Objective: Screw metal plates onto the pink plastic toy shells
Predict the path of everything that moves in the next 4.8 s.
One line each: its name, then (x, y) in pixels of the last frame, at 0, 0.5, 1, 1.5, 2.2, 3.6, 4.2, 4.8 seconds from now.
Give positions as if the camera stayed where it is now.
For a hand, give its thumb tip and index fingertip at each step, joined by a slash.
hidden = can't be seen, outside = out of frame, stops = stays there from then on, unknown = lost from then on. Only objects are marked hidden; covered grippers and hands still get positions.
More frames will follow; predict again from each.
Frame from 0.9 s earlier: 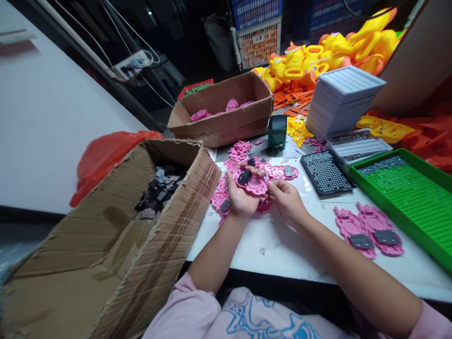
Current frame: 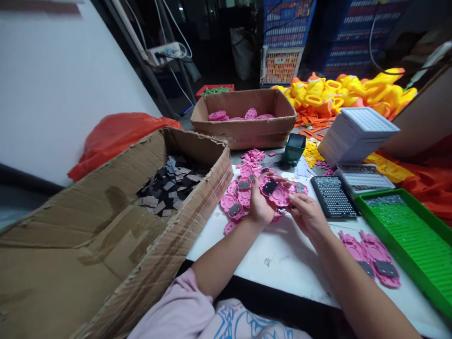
pink toy shell with black plate: (275, 191) (288, 180) (275, 199) (284, 200) (288, 200) (286, 200) (287, 194) (298, 204)
left hand: (258, 176)/(273, 175) (262, 184)/(278, 177) (264, 194)/(300, 203) (272, 198)/(311, 215) (278, 198)/(314, 204) (272, 187)/(311, 195) (279, 180)/(284, 178) (293, 191)/(296, 187)
right hand: (289, 195)/(291, 202) (294, 169)/(307, 173) (261, 152)/(268, 161) (260, 167)/(266, 166) (262, 168)/(265, 164) (261, 161)/(266, 160) (299, 195)/(300, 187) (302, 195)/(297, 187)

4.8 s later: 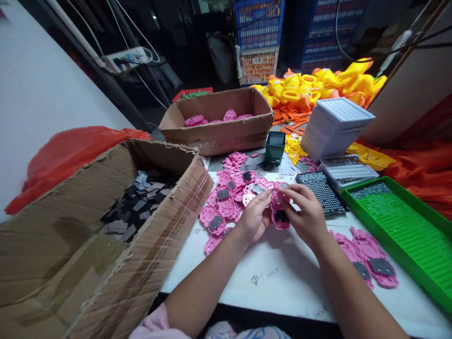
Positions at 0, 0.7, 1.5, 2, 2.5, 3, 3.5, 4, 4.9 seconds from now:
pink toy shell with black plate: (280, 209) (279, 208) (275, 212) (272, 213) (268, 218) (265, 221) (267, 222) (270, 223) (272, 211)
left hand: (274, 195)/(277, 189) (274, 195)/(276, 188) (272, 193)/(272, 201) (271, 194)/(272, 203) (268, 192)/(270, 203) (265, 194)/(270, 205) (270, 196)/(270, 206) (273, 196)/(277, 206) (267, 193)/(270, 198)
right hand: (283, 198)/(277, 190) (284, 198)/(281, 190) (281, 202)/(279, 193) (279, 206)/(278, 198) (277, 215)/(276, 203) (279, 211)/(275, 204) (275, 220)/(273, 208) (275, 212)/(275, 205) (272, 214)/(279, 200)

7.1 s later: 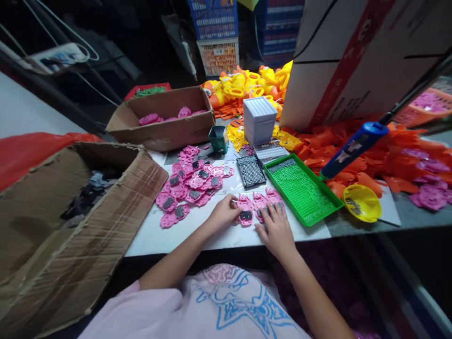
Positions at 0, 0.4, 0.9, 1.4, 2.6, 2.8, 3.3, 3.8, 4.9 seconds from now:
pink toy shell with black plate: (194, 165) (194, 165) (198, 167) (191, 150) (185, 178) (184, 176) (182, 174) (187, 176) (191, 179)
left hand: (245, 208)/(239, 202) (240, 208)/(238, 200) (200, 171)/(197, 166) (195, 154)/(191, 148) (181, 173)/(189, 166) (180, 171)/(185, 165) (180, 169)/(178, 163) (181, 168)/(177, 164) (176, 178)/(176, 175)
right hand: (257, 226)/(260, 210) (258, 228)/(263, 209) (265, 227)/(268, 213) (246, 177)/(248, 170) (231, 148)/(237, 146) (219, 144)/(225, 148) (199, 182)/(205, 182) (202, 184)/(207, 183) (212, 163)/(209, 176)

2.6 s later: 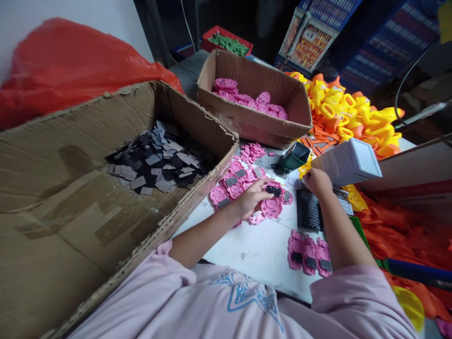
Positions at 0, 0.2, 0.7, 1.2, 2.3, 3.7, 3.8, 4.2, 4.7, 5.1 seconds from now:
pink toy shell with black plate: (272, 199) (271, 194) (265, 188) (264, 189) (276, 203) (277, 215) (278, 206) (275, 194) (276, 206) (274, 207)
left hand: (277, 195)/(276, 182) (275, 191)/(269, 176) (270, 184)/(262, 169) (274, 186)/(263, 172) (275, 202)/(264, 190) (265, 225)/(273, 205) (270, 210)/(275, 196) (280, 198)/(277, 181) (284, 214)/(283, 193) (282, 200)/(276, 198)
right hand: (303, 170)/(306, 170) (308, 170)/(305, 173) (275, 204)/(273, 201) (272, 204)/(270, 200) (305, 197)/(283, 200) (276, 176)/(275, 174) (286, 187)/(282, 183) (289, 202)/(297, 196) (284, 204)/(291, 197) (280, 204)/(288, 196)

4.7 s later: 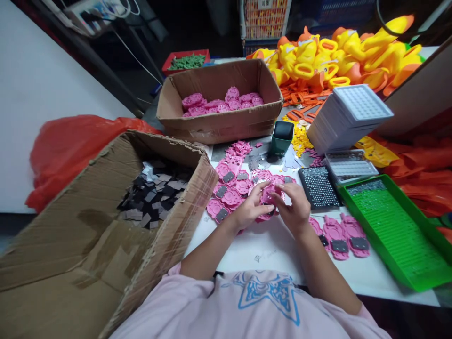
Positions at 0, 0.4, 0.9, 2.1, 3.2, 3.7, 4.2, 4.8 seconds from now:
pink toy shell with black plate: (269, 200) (267, 202) (264, 204) (254, 212) (317, 229) (311, 234) stops
pink toy shell with silver plate: hidden hidden hidden hidden hidden hidden (229, 170) (239, 167)
left hand: (274, 208)/(272, 184) (268, 193)/(267, 191) (266, 193)/(264, 195) (255, 194)/(261, 195) (313, 253)/(305, 213) (321, 271)/(321, 243) (244, 170)/(238, 163) (244, 172)/(237, 159)
right hand: (275, 196)/(277, 187) (271, 197)/(271, 187) (270, 202)/(271, 194) (264, 214)/(264, 202) (321, 244)/(330, 234) (327, 244)/(345, 237) (324, 216)/(334, 206) (306, 166)/(310, 161)

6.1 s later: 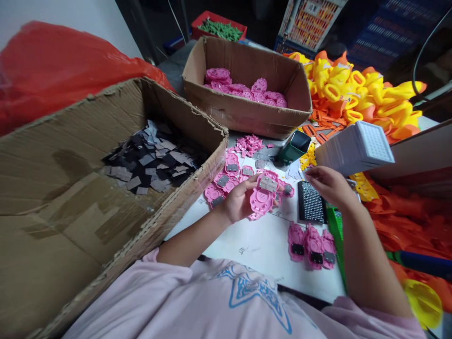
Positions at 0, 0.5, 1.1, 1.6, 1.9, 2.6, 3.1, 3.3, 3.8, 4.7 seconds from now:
pink toy shell with silver plate: (264, 195) (267, 243) (247, 262) (225, 249) (231, 219) (222, 204) (232, 228) (243, 246) (266, 255) (260, 251)
small pink plastic piece: hidden hidden hidden hidden hidden hidden (270, 186) (288, 218) (274, 233) (269, 239)
left hand: (259, 184)/(274, 175) (266, 264)/(271, 211) (245, 301)/(247, 273) (219, 278)/(217, 249) (206, 234)/(226, 201) (209, 198)/(229, 187) (216, 217)/(236, 205) (236, 230)/(248, 216) (267, 241)/(271, 222) (266, 240)/(268, 238)
right hand: (306, 178)/(305, 177) (295, 255)/(290, 241) (270, 257)/(265, 248) (248, 241)/(248, 245) (251, 213)/(255, 220) (228, 143)/(233, 149) (275, 183)/(271, 176) (290, 224)/(290, 219) (279, 243)/(280, 236) (267, 250)/(275, 254)

